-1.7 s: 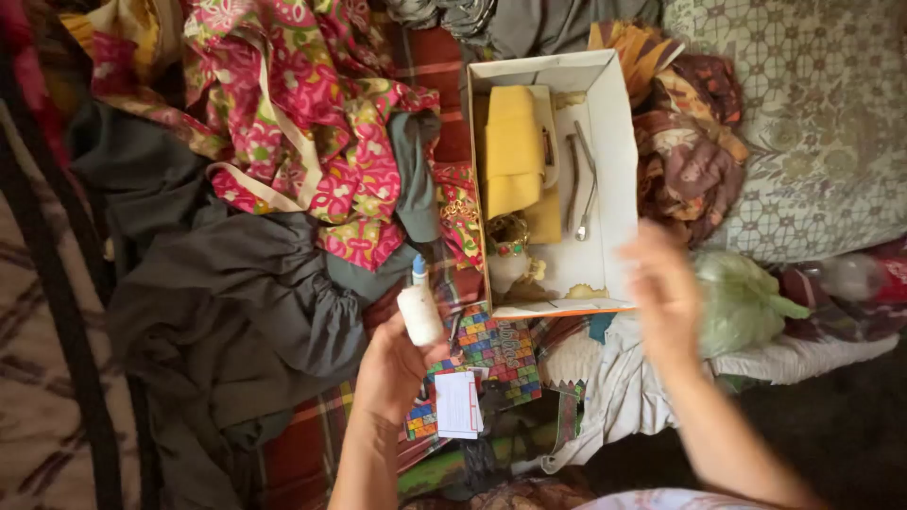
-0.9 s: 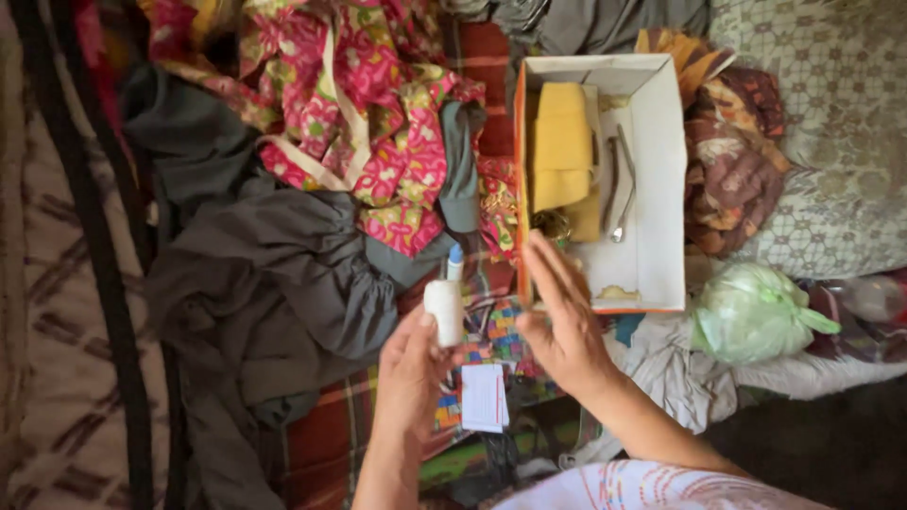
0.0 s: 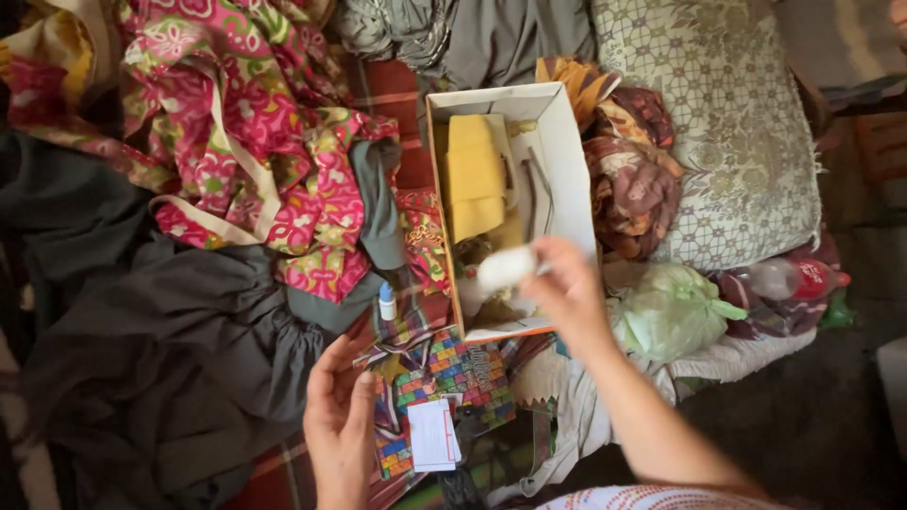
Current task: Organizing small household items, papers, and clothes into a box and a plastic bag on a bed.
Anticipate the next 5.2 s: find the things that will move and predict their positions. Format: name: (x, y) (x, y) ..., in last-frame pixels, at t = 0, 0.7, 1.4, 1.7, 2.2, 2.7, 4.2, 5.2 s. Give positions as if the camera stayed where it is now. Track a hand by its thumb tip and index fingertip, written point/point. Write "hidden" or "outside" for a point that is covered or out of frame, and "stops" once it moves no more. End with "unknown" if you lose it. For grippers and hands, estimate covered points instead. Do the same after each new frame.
white thread spool: (506, 268) (515, 276) (498, 239) (480, 245) (464, 246) (461, 237) stops
gold star medal with striped ribbon: (398, 363) (398, 363) (398, 363) (398, 363) (398, 363) (398, 363) (372, 353) (406, 356)
left hand: (368, 376)/(345, 339) (343, 367)/(333, 343) (345, 368)/(339, 344) (347, 370)/(341, 347) (346, 366)/(340, 345) (375, 358)/(378, 337) (328, 368)/(338, 361) (413, 403)/(426, 391)
right hand: (523, 282)/(532, 245) (522, 270)/(523, 249) (510, 254)/(518, 224) (491, 259)/(500, 234) (468, 254)/(466, 229) (487, 277)/(486, 250) (432, 369)/(423, 362) (443, 383)/(422, 362)

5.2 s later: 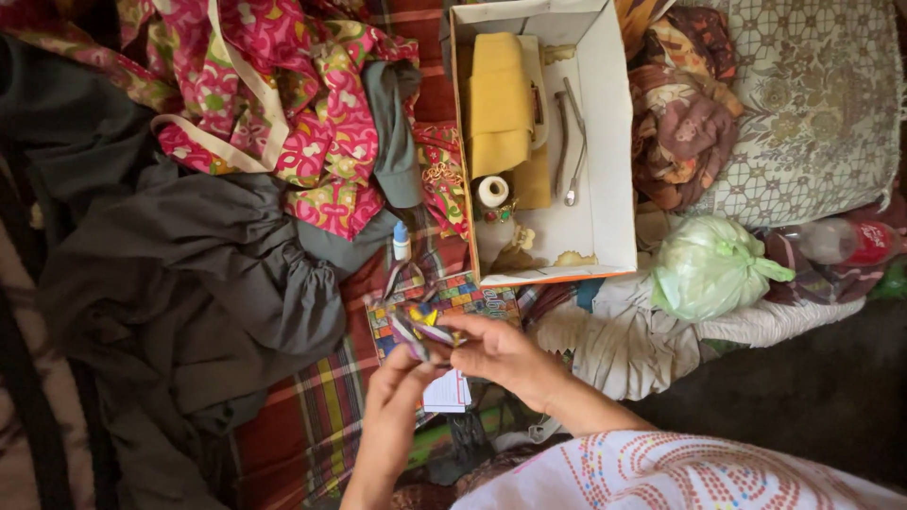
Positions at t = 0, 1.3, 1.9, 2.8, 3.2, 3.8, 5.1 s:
gold star medal with striped ribbon: (419, 326) (466, 350) (474, 371) (505, 312) (553, 227) (534, 54) (533, 59)
left hand: (427, 365)/(442, 353) (478, 352)/(480, 316) (467, 343)/(456, 333) (479, 305)/(486, 302) (524, 247)/(532, 232) (503, 46)/(505, 51) (403, 325)/(402, 311)
right hand: (459, 347)/(440, 323) (501, 335)/(475, 338) (488, 368)/(477, 365) (509, 341)/(497, 326) (537, 267)/(543, 248) (566, 257)/(580, 218) (464, 358)/(460, 331)

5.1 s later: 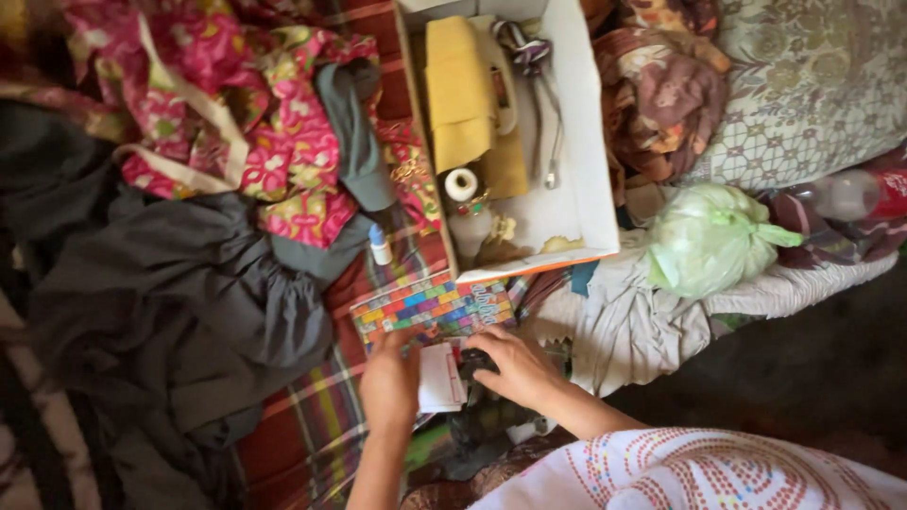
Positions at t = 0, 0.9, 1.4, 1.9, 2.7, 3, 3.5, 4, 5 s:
small pink-orange hair clip: hidden (437, 317) (464, 316) (468, 297) (475, 265) stops
black hair claw clip: (476, 363) (476, 363) (476, 363) hidden hidden (468, 355) (448, 343) (458, 362) (514, 209)
left hand: (412, 346)/(410, 331) (427, 322)/(422, 308) (448, 324)/(442, 296) (474, 371)/(469, 348) (464, 391)/(462, 357) (470, 382)/(461, 331) (432, 350)/(445, 335) (441, 366)/(447, 326) (430, 348)/(425, 324)
right hand: (477, 372)/(471, 346) (467, 340)/(463, 322) (472, 323)/(468, 302) (486, 264)/(492, 249) (500, 311)/(496, 300) (480, 356)/(477, 335) (497, 365)/(471, 328) (472, 370)/(465, 347) (518, 221)/(521, 191)

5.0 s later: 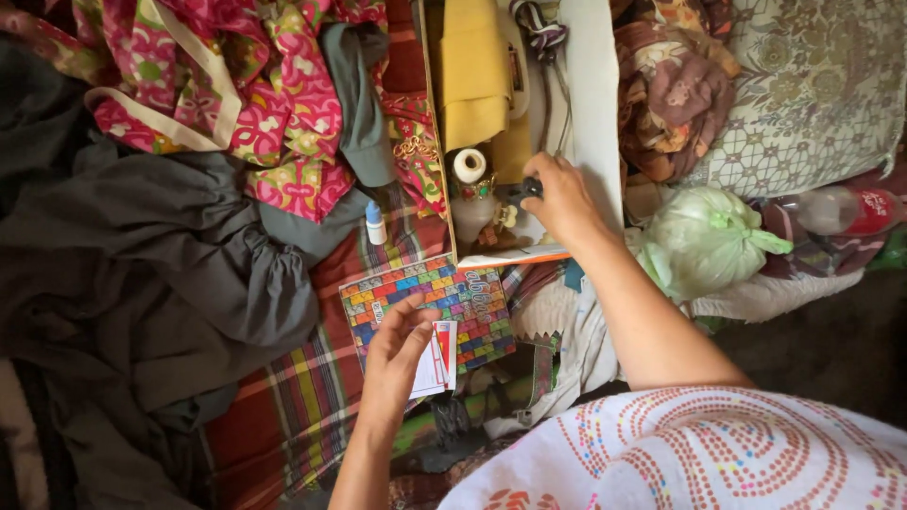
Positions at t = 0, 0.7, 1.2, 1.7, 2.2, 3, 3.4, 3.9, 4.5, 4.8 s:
white paper cards: (432, 360) (432, 360) (415, 367) (417, 361) (420, 353) (349, 313) (365, 315) (421, 316) (467, 273) (518, 131)
red, yellow and white card: (446, 350) (446, 350) (446, 350) (440, 335) (443, 321) (434, 343) (417, 362) hidden hidden hidden
left hand: (427, 324)/(422, 300) (404, 329)/(398, 312) (399, 373)/(390, 371) (418, 360)/(401, 359) (417, 357)/(400, 354) (339, 309)/(348, 300) (362, 319)/(352, 295) (408, 313)/(401, 288) (433, 303)/(440, 276) (420, 290)/(420, 256)
right hand: (525, 204)/(531, 173) (533, 208)/(531, 187) (468, 372)/(464, 352) (440, 370)/(440, 361) (440, 360)/(436, 351) (439, 329)/(450, 308) (422, 343)/(425, 330) (442, 318)/(457, 268) (485, 290)/(483, 252) (530, 149)/(562, 89)

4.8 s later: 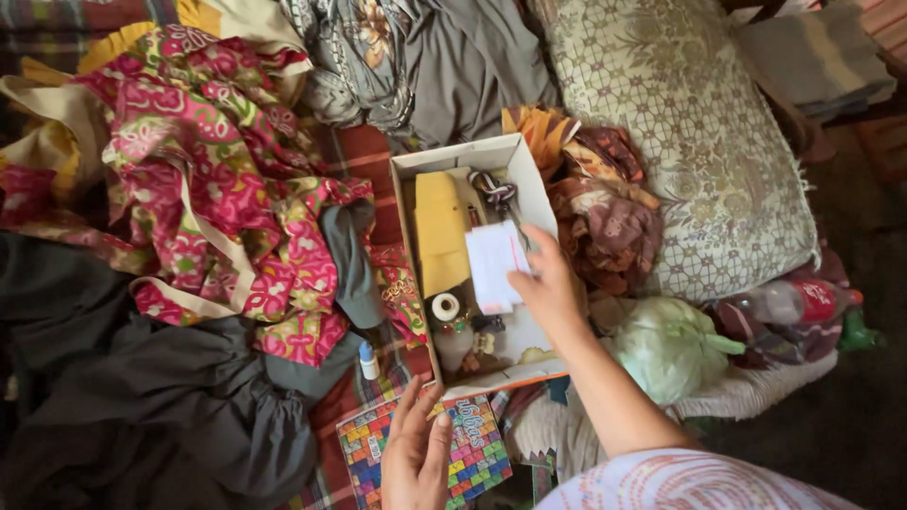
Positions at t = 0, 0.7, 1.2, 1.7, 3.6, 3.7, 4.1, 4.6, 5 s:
white paper cards: (497, 265) (407, 211) (416, 189) stops
multicolored brick-pattern notebook: (425, 456) (425, 456) (425, 456) (425, 456) hidden hidden (514, 198) (522, 183) (522, 183)
left hand: (443, 413)/(437, 382) (400, 406)/(394, 380) (378, 354)/(371, 337) (362, 364)/(360, 361) unknown
right hand: (510, 276)/(524, 229) (415, 223)/(403, 191) (439, 261)/(432, 238) (550, 358)/(541, 356) (550, 442)/(501, 409) (586, 383)/(538, 349) (594, 357)/(564, 332) (595, 331)/(590, 311) (579, 268)/(600, 231)

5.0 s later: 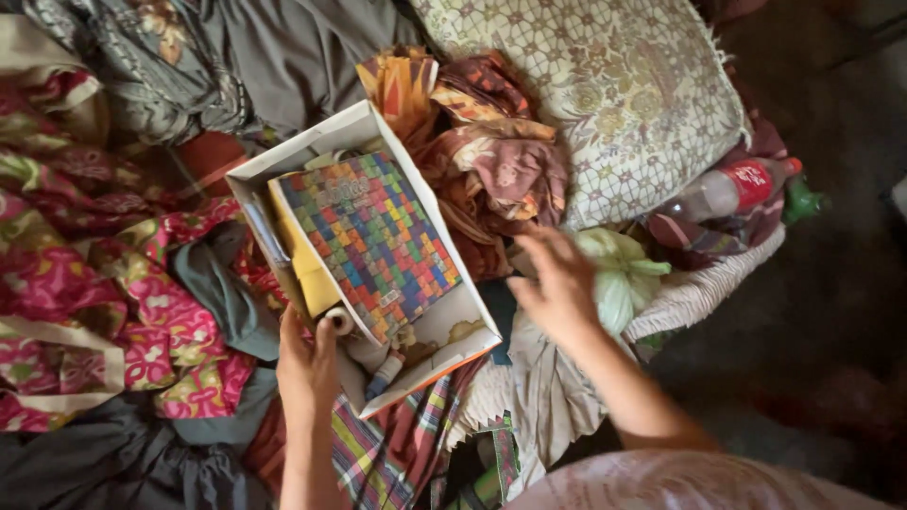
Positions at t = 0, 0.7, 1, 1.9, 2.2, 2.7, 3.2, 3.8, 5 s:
knotted light green plastic bag: (615, 276) (595, 311) (541, 322) outside hidden outside hidden outside outside
left hand: (326, 324)/(294, 304) (331, 480)/(335, 477) (402, 461)/(399, 456) outside unknown
right hand: (513, 280)/(523, 235) (659, 286)/(648, 278) (624, 279)/(606, 276) outside unknown

